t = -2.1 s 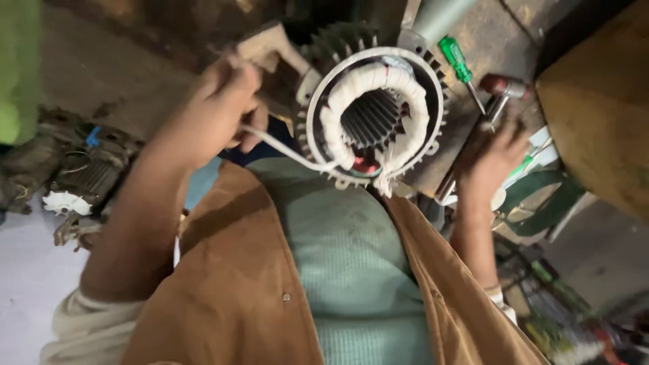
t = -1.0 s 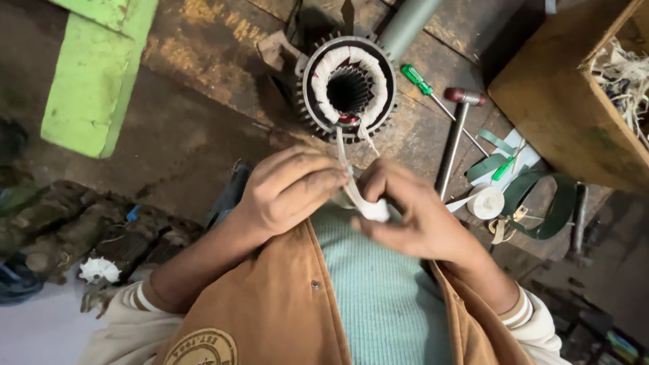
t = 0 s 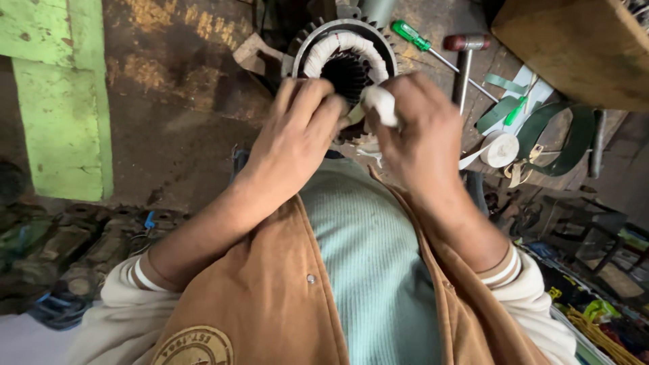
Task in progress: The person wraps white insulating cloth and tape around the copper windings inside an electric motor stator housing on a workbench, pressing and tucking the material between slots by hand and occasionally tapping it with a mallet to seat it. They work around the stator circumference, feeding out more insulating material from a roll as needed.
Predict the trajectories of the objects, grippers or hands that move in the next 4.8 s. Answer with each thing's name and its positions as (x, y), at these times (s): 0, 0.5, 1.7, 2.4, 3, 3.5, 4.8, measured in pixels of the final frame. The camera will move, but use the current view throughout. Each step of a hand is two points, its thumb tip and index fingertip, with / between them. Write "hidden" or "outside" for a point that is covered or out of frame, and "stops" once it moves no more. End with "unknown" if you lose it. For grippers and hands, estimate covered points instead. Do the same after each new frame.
white cloth tape strip: (375, 103) (389, 151) (368, 132) (354, 142) (351, 131) (349, 131) (355, 143)
left hand: (338, 125)/(339, 103) (335, 115)/(345, 97) (338, 117)/(347, 109) (350, 141)/(347, 149) (348, 132)/(340, 143) (352, 134)/(342, 144) (348, 138)/(341, 145)
right hand: (374, 110)/(385, 99) (425, 190)/(422, 173) (470, 107)/(477, 83) (416, 102)/(401, 83) (383, 103)/(364, 80) (374, 105)/(351, 84) (365, 105)/(356, 91)

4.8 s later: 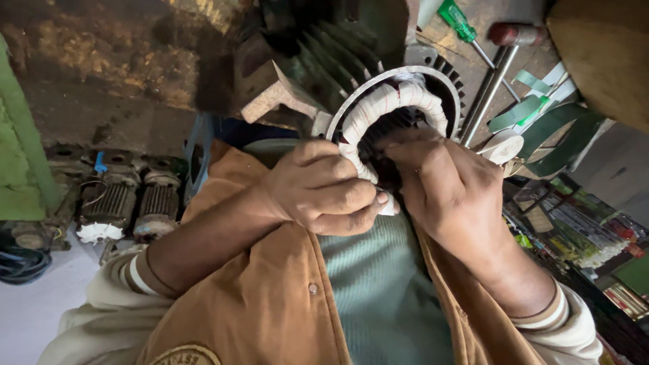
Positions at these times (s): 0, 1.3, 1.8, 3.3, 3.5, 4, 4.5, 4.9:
finned motor stator housing: (391, 127) (381, 112) (382, 115) (390, 128) (387, 124) (382, 116) (394, 131) (381, 109)
white cloth tape strip: (388, 205) (380, 192) (377, 179) (472, 226) (399, 210) (398, 153) (432, 212) (403, 220)
left hand: (379, 193)/(371, 206) (380, 180)/(364, 184) (367, 162)/(371, 166) (420, 151)/(401, 137) (388, 159)/(391, 126) (377, 159)/(390, 120) (381, 168)/(379, 156) (369, 155)/(374, 139)
right hand: (404, 155)/(401, 147) (399, 165)/(394, 154) (385, 131)/(378, 127) unknown

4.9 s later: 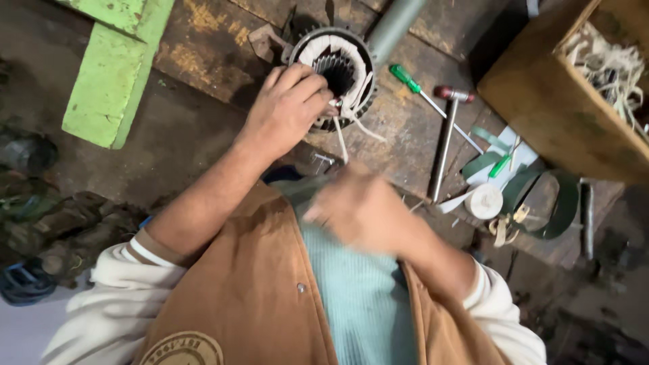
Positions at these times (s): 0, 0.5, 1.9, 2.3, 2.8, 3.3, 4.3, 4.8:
red-headed mallet: (446, 132) (446, 132) (411, 133) (424, 69) (386, 103) (447, 132) (436, 140) (436, 140)
white cloth tape strip: (342, 144) (340, 153) (325, 143) (322, 149) (322, 150) (311, 135) (358, 171) (309, 162)
left hand: (326, 111)/(328, 97) (311, 140)/(322, 143) (309, 122)/(317, 134) (306, 127)/(316, 139) (305, 132)/(309, 144) (297, 114)/(287, 108) (329, 183)/(336, 175) (295, 143)/(299, 132)
right hand: (318, 202)/(329, 204) (388, 207)/(386, 224) (440, 140)/(423, 120) (404, 115)/(400, 124) (416, 137)/(406, 107) (448, 159)/(456, 134) (368, 115)/(350, 134) (306, 181)/(307, 166)

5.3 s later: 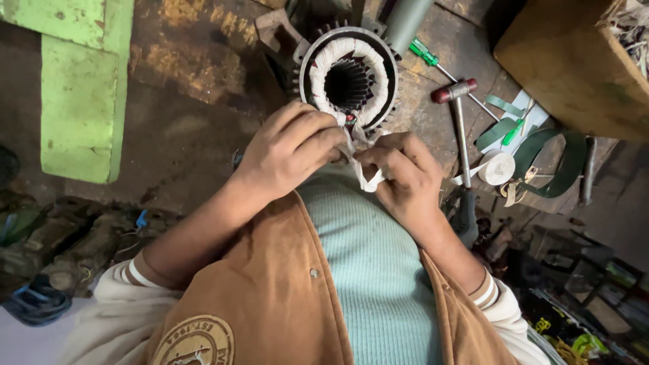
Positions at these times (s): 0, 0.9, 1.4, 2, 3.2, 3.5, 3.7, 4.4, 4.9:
white cloth tape strip: (363, 172) (361, 105) (441, 171) (480, 154) (378, 125) (394, 108) (371, 132) (367, 131) (367, 141)
left hand: (336, 155)/(342, 137) (344, 124)/(339, 96) (341, 123)/(346, 116) (344, 111)/(361, 96) (349, 133)/(356, 123) (352, 135)/(354, 132) (355, 133)/(348, 147) (354, 134)/(342, 152) (351, 138)/(349, 143)
right hand: (366, 164)/(365, 154) (370, 117)/(375, 102) (528, 215)/(524, 204) (602, 185)/(600, 186) (396, 134)/(395, 119) (461, 115)/(458, 96) (413, 115)/(400, 94) (386, 118)/(368, 92) (369, 114)/(346, 93)

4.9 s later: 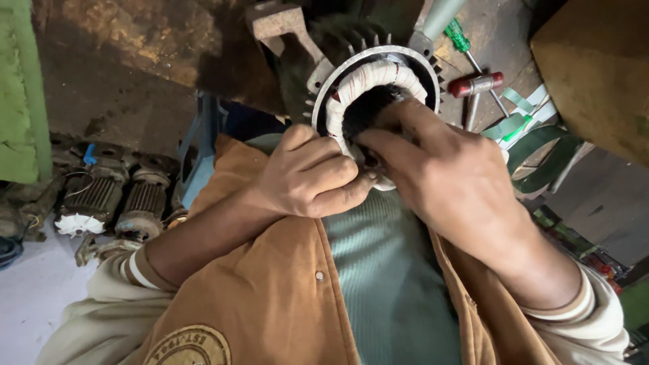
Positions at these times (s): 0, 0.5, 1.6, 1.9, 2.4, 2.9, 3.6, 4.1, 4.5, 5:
white cloth tape strip: (383, 184) (380, 182) (375, 151) (378, 153) (375, 210) (383, 208) (381, 185) (378, 182) (381, 180) (373, 173)
left hand: (363, 173)/(362, 182) (365, 174)/(362, 176) (363, 148)/(353, 145) (363, 149)/(353, 142) (360, 147)/(377, 145) (365, 161)/(377, 151) (362, 175)/(351, 192) (364, 170)/(345, 183) (362, 169)/(371, 171) (365, 156)/(368, 149)
right hand: (393, 157)/(369, 129) (371, 149)/(369, 109) (383, 112)/(371, 102) (379, 120)/(365, 114) (413, 150)/(417, 138) (380, 173)/(388, 149) (420, 160)/(414, 137) (401, 170)/(388, 140) (366, 135)/(362, 122) (369, 124)/(372, 118)

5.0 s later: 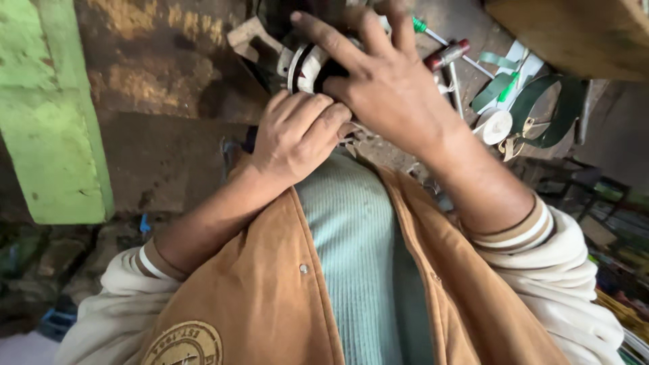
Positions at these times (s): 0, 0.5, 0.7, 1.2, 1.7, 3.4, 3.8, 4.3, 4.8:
red-headed mallet: (453, 81) (453, 81) (453, 81) (453, 81) (453, 81) (453, 81) (453, 81) (452, 67) (546, 32)
white cloth tape strip: (355, 132) (443, 97) (399, 114) (397, 103) (388, 175) (379, 163) (398, 178) (385, 148) (335, 155)
left hand: (346, 121)/(343, 110) (348, 108)/(348, 87) (351, 107)/(350, 86) (344, 105)/(337, 80) (333, 98)/(330, 82) unknown
right hand: (339, 91)/(342, 87) (340, 141)/(352, 128) (371, 162)/(385, 160) (364, 186)/(379, 181) (447, 229)/(449, 220) (347, 253)/(346, 243) (406, 257)/(397, 244) (451, 81)/(454, 70) (525, 103)/(530, 63)

